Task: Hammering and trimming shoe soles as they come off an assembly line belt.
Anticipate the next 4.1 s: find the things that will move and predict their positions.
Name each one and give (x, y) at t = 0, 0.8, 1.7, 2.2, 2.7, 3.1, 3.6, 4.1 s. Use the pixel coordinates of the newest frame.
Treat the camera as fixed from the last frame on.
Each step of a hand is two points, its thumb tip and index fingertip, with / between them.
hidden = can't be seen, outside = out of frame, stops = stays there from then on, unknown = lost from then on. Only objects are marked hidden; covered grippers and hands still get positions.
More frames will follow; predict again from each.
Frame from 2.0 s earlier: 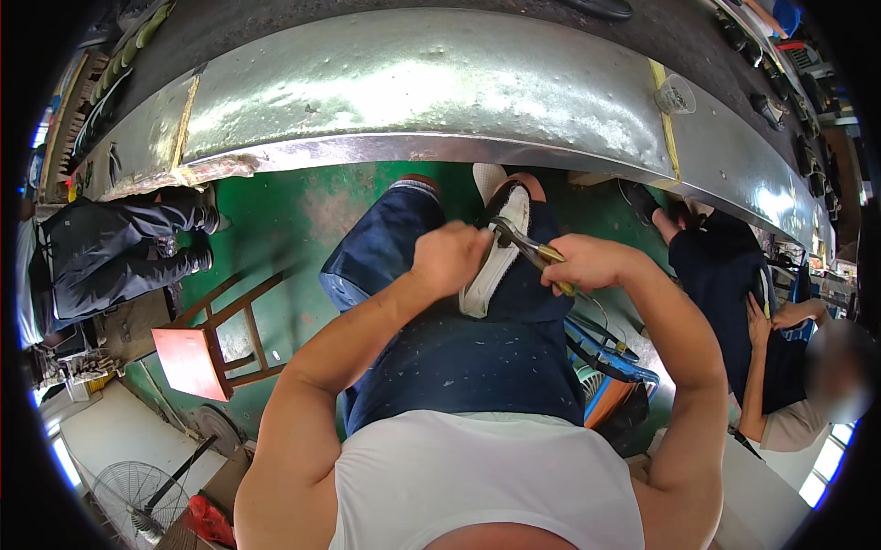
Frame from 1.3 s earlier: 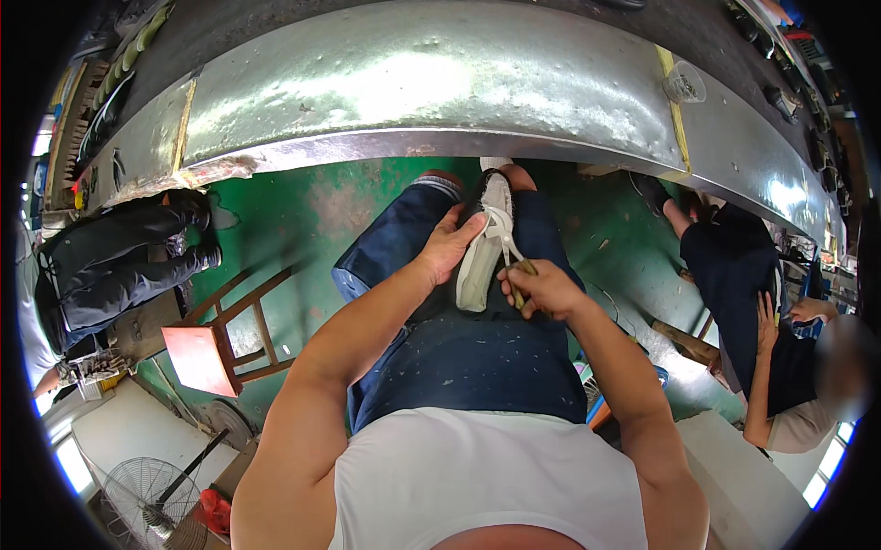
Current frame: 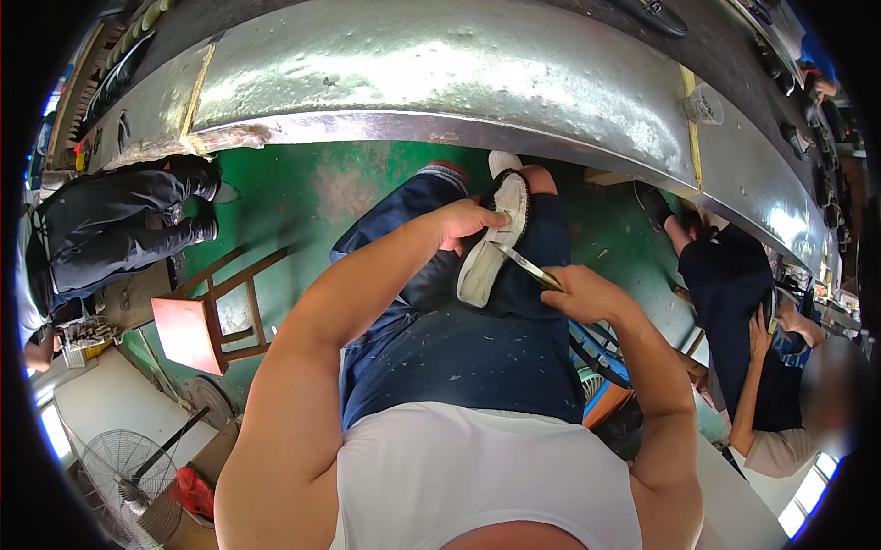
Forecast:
metal lasting pliers with hammer head: (524, 264) (531, 272) (521, 298) (521, 294) (526, 302) (524, 287) (530, 233) (577, 252)
left hand: (507, 220)/(494, 214) (510, 234)/(491, 208) (510, 253)/(489, 204) (509, 255)/(484, 203) (498, 272)/(474, 218) (491, 295)/(471, 218) (490, 294)/(474, 219) (518, 227)/(505, 203)
right hand: (545, 296)/(550, 290) (545, 300)/(550, 296) (544, 324)/(549, 311) (542, 322)/(547, 311) (550, 322)/(558, 317) (531, 299)/(545, 294) (536, 254)/(550, 261) (579, 267)/(559, 272)

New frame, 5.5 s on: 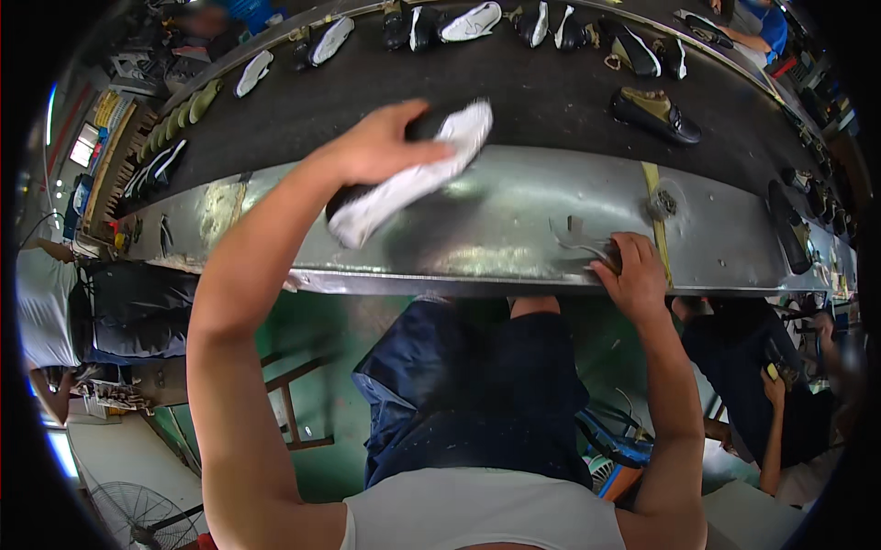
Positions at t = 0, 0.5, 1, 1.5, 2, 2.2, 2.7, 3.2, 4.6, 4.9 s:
metal lasting pliers with hammer head: (585, 246) (586, 252) (578, 265) (572, 253) (570, 225) (573, 222) (565, 299) (514, 310) (454, 354) (460, 342)
black and olive loafer with white underside: (410, 175) (497, 74) stops
black and olive loafer with white underside: (468, 23) (468, 23) (480, 23) (441, 67) (335, 186) (337, 181) (468, 341) (467, 382) (423, 365) (428, 364)
black and olive loafer with white underside: (421, 27) (421, 27) (433, 18) (399, 49) (271, 173) (278, 205) stops
left hand: (445, 149)/(426, 113) (504, 49)/(488, 50) (471, 36)/(437, 31) (415, 77)/(383, 72) (312, 234)/(286, 200) (334, 201)/(293, 189) (440, 392)/(398, 326) (449, 366)/(456, 356) (410, 333)/(410, 303) (419, 329)/(417, 302)
right hand: (595, 266)/(617, 237) (596, 271)/(615, 240) (590, 281)/(611, 249) (586, 273)/(605, 242) (585, 245)/(603, 220) (582, 245)/(602, 223) (569, 307)/(540, 312) (503, 345)/(509, 339) (455, 380)/(453, 383) (464, 364)/(471, 355)

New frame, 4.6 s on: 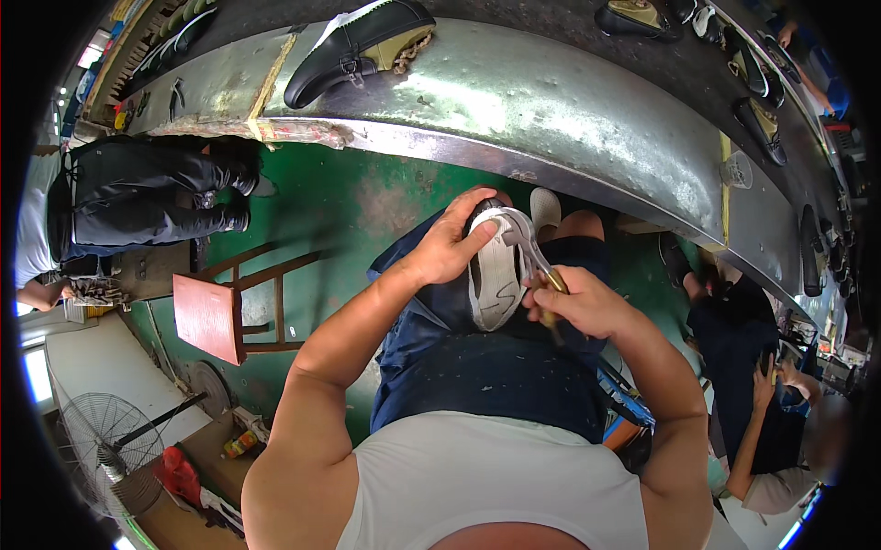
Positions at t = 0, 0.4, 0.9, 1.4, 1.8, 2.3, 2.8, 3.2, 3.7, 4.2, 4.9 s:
metal lasting pliers with hammer head: (537, 261) (531, 252) (541, 245) (611, 220) (617, 297) (575, 315) (573, 305) (552, 313) (568, 275) (591, 253) (558, 301)
black and olive loafer with white underside: (496, 268) (496, 268) (496, 268) (531, 273) (534, 273) (556, 281) (563, 278) (551, 267) (556, 264) (562, 265) (553, 273)
left hand: (492, 228)/(494, 194) (496, 227)/(499, 196) (496, 226)/(497, 197) (532, 219)/(536, 201) (540, 221)/(538, 214) (534, 300)/(541, 253) (542, 303)/(542, 261) (516, 253)/(519, 246) (535, 268)/(531, 240) (553, 286)/(562, 251) (534, 314)/(526, 256)
right hand: (534, 290)/(525, 295) (532, 276)/(537, 269) (542, 286)/(548, 286) (601, 239)/(577, 227) (617, 304)/(588, 311) (582, 345)/(584, 327) (600, 324)/(603, 302) (558, 339)/(563, 328) (591, 305)/(595, 273) (593, 281)/(599, 276) (565, 320)/(570, 314)

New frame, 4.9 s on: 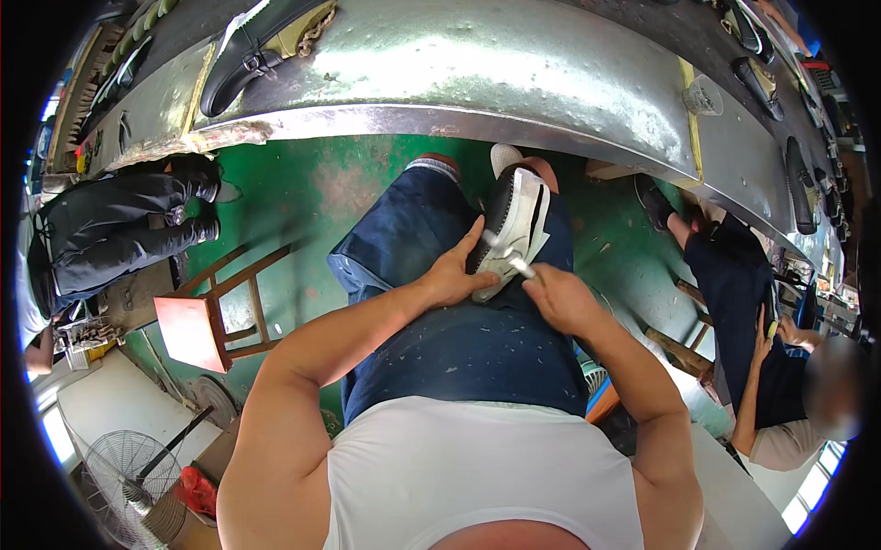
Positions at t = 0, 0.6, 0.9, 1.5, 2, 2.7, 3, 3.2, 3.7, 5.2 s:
metal lasting pliers with hammer head: (516, 261) (536, 245) (569, 244) (531, 256) (510, 255) (538, 240) (528, 204) (522, 228) (518, 283) (547, 254)
black and olive loafer with white underside: (509, 231) (503, 223) (487, 210) (500, 237) (495, 232) (500, 233) (503, 233) (501, 235) (502, 234) (508, 235)
left hand: (494, 278)/(478, 217) (469, 253)/(463, 203) (480, 235)/(474, 184) (477, 212)/(490, 204) (483, 218)/(478, 199) (495, 227)/(505, 195) (500, 229)/(484, 193) (504, 233)/(481, 196) (509, 236)/(500, 208) (498, 276)/(481, 218)
right hand: (525, 281)/(533, 273) (536, 272)/(530, 266) (564, 274)/(555, 269) (547, 290)/(548, 276) (511, 283)/(517, 272) (539, 258)/(531, 274) (534, 217)/(538, 233) (530, 242)/(542, 248) (531, 307)/(540, 296) (553, 293)/(559, 300)

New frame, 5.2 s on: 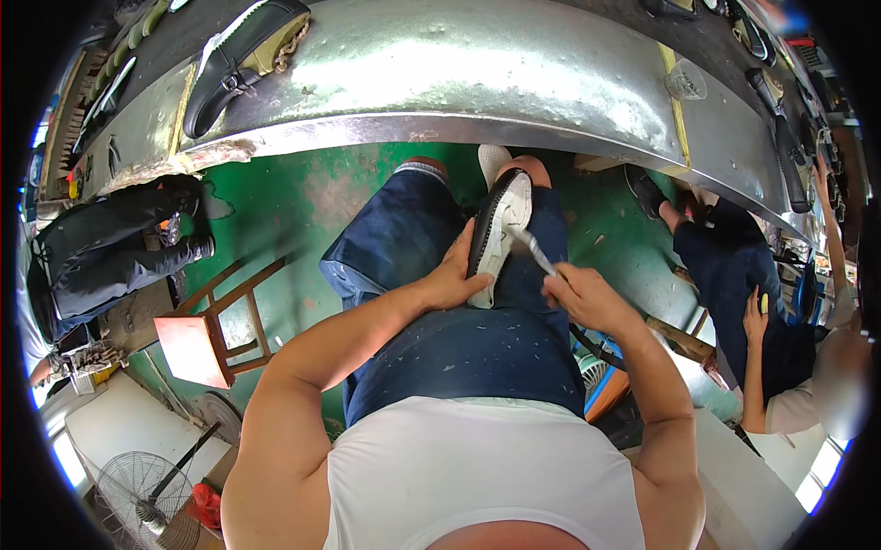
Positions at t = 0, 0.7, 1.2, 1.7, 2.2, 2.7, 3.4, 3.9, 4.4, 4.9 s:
metal lasting pliers with hammer head: (537, 253) (538, 243) (541, 246) (532, 238) (554, 238) (563, 241) (441, 182) (457, 240) (454, 227) (452, 223)
black and olive loafer with white underside: (497, 236) outside outside stops
black and olive loafer with white underside: (245, 63) (245, 63) (245, 63) (231, 56) (456, 208) (477, 249) (427, 251) (411, 245) stops
left hand: (490, 278)/(470, 222) outside outside (210, 88)/(214, 90) (422, 268)/(427, 177) (522, 225)/(517, 189) (433, 214)/(426, 168) (395, 204)/(392, 171) stops
right hand: (545, 292)/(552, 298) (543, 262)/(542, 275) (546, 261)/(542, 276) (537, 254)/(534, 270) (557, 253)/(542, 267) (550, 265)/(552, 261) (456, 209)/(454, 176) (466, 276)/(462, 273) (463, 266)/(456, 262) (451, 243)/(460, 236)

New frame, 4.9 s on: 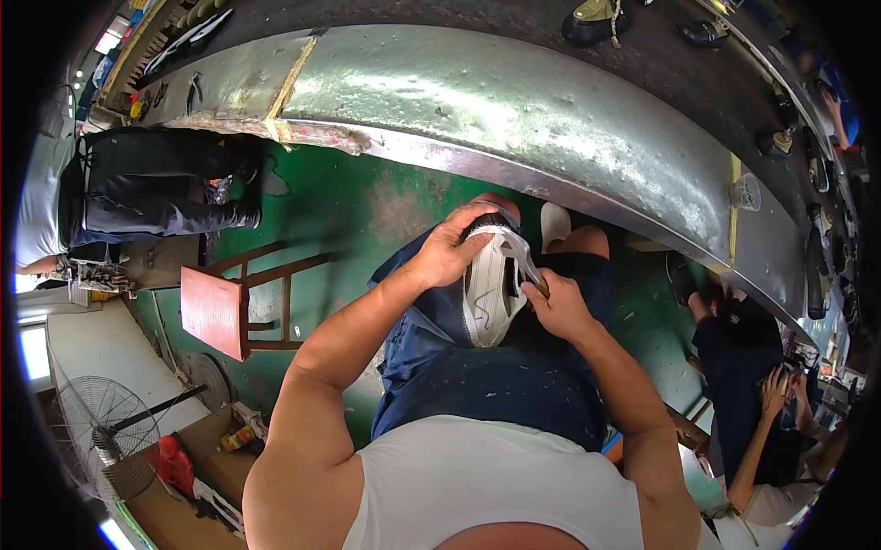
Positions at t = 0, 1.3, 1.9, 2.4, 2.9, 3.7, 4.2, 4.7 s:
metal lasting pliers with hammer head: (527, 268) (562, 306) (570, 296) (589, 264) (542, 288) (541, 279) (539, 278) (537, 248)
black and olive loafer with white underside: (490, 280) (508, 337) (519, 338) (514, 293) (504, 280) (507, 284) stops
left hand: (486, 234)/(494, 210) (506, 394)/(505, 288) (526, 376)/(515, 290) (517, 298)/(525, 242) (505, 253)/(506, 214) (512, 249)/(514, 220) stops
right hand: (523, 286)/(530, 282) (531, 332)/(532, 309) (539, 320)/(535, 302) (570, 296)/(569, 285) (537, 320)/(527, 316) (546, 304)/(560, 304) (542, 297)/(553, 293) (545, 276)/(555, 277)

